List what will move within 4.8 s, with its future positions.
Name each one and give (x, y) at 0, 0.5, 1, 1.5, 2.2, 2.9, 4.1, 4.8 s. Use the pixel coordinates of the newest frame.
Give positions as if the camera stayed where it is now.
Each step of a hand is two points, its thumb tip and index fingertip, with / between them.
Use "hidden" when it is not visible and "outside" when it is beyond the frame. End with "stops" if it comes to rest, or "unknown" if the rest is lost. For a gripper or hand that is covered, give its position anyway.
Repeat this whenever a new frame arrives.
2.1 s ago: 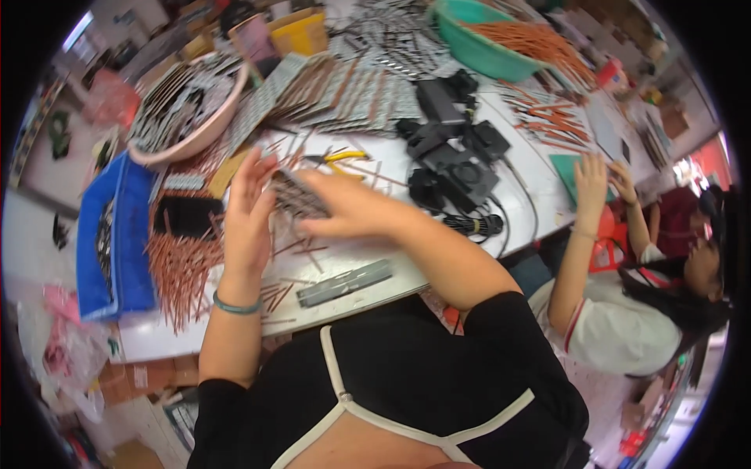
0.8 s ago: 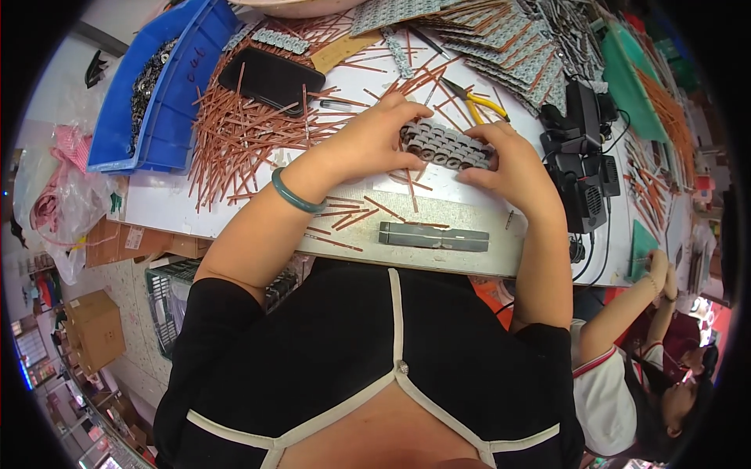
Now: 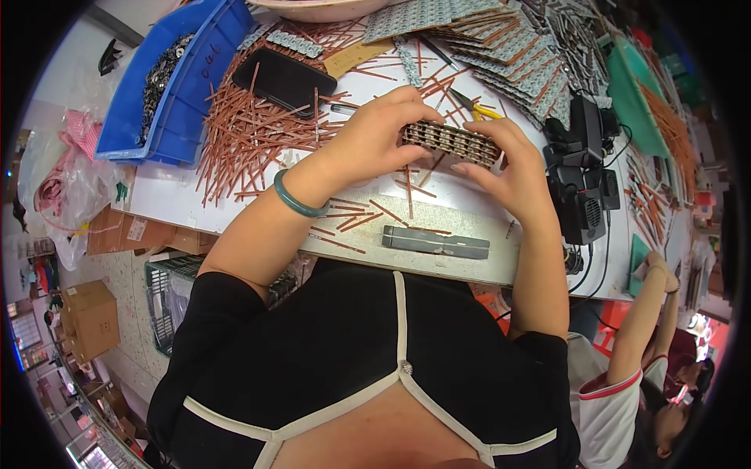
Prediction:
stack of circuit board strips: (452, 142) (453, 143) (458, 157) (448, 153) (457, 157) hidden hidden hidden
circuit board panel with round metal contacts: (425, 16) (425, 16) (425, 16) (425, 16) (425, 16) (425, 16) (489, 178) (478, 199)
single circuit board strip: (407, 61) (407, 61) (407, 61) (407, 61) (407, 61) (407, 61) hidden outside
left hand: (424, 149)/(440, 123) (423, 155)/(444, 120) (438, 195)/(448, 177) (442, 130)/(467, 143) (434, 116)/(450, 137) (435, 180)/(440, 155) (417, 75)/(413, 65) outside
right hand: (468, 168)/(473, 131) (467, 165)/(473, 130) (464, 165)/(466, 119) (502, 121)/(463, 109) (471, 158)/(472, 136) (538, 10)/(541, 9) (538, 206)/(535, 191) (519, 224)/(521, 211)

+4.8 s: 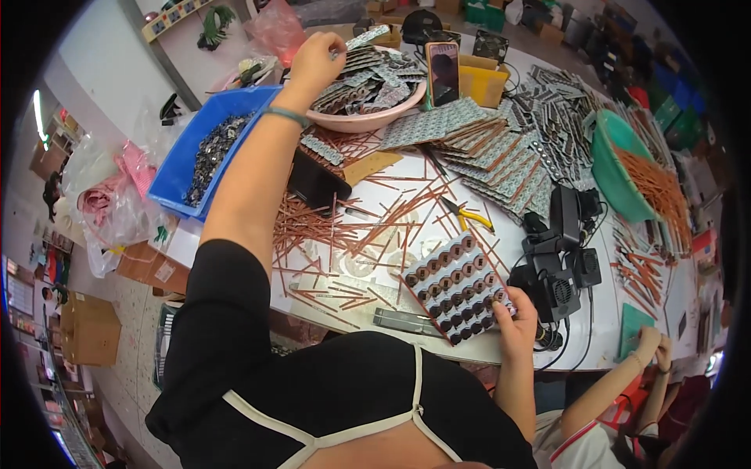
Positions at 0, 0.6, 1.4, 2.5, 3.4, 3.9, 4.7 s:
circuit board panel with round metal contacts: (459, 287) (464, 281) (460, 296) (444, 295) (419, 257) (419, 268) (438, 307)
left hand: (343, 58)/(343, 48) (426, 287)/(428, 279) (408, 324)/(415, 306) (394, 311)/(379, 304) (385, 284)/(393, 273) (365, 276)/(380, 274) (400, 316)/(406, 288)
right hand: (494, 306)/(497, 296) (504, 303)/(515, 271) (433, 342)/(475, 295) (462, 321)/(468, 308) (473, 314)/(476, 300) (431, 297)/(425, 295) (473, 322)/(469, 294)

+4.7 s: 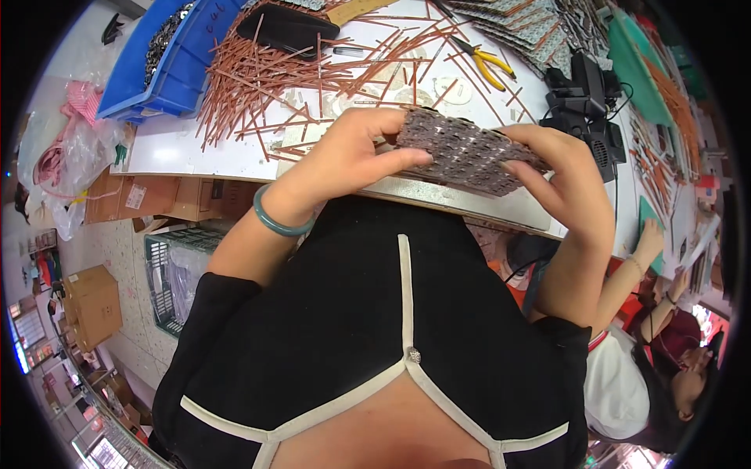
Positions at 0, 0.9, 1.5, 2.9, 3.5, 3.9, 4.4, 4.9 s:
circuit board panel with round metal contacts: (469, 152) (466, 146) (457, 125) (472, 45) (472, 50) stops
left hand: (424, 162)/(427, 127) (421, 155)/(418, 141) (425, 123)/(427, 119) (402, 25)/(430, 35) (403, 27)/(421, 44) (399, 22)/(429, 30) (394, 21)/(425, 28) (394, 21)/(422, 29)
right hand: (517, 171)/(511, 135) (504, 173)/(511, 156) (499, 155)/(496, 148) (514, 76)/(507, 57) (540, 75)/(516, 58) (552, 74)/(523, 56) stops

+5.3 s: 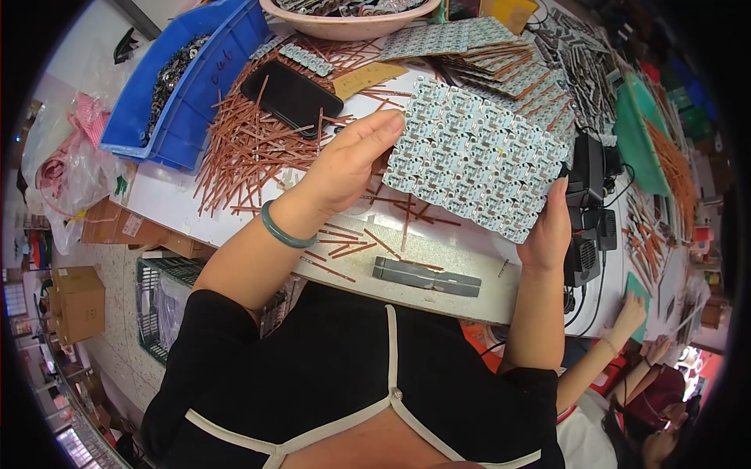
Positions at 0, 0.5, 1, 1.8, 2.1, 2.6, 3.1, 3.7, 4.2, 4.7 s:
circuit board panel with round metal contacts: (474, 158) (480, 154) (481, 150) (477, 150) (470, 155) (464, 162) (464, 155) (460, 154) (452, 191) (467, 177)
left hand: (399, 119)/(426, 130) (400, 129)/(409, 142) (398, 137)/(413, 133) (392, 133)/(404, 139) (390, 117)/(411, 129) (387, 116)/(416, 116) (387, 113)/(414, 115) (381, 107)/(415, 111) (411, 172)/(436, 161) (420, 168)/(427, 85)
right hand: (559, 179)/(532, 150) (559, 186)/(535, 152) (558, 189)/(536, 151) (554, 182)/(528, 154) (550, 182)/(517, 153) (542, 178)/(516, 159) (541, 169)/(509, 148) (538, 165)/(509, 151) (560, 164)/(517, 143) (516, 183)/(510, 145)

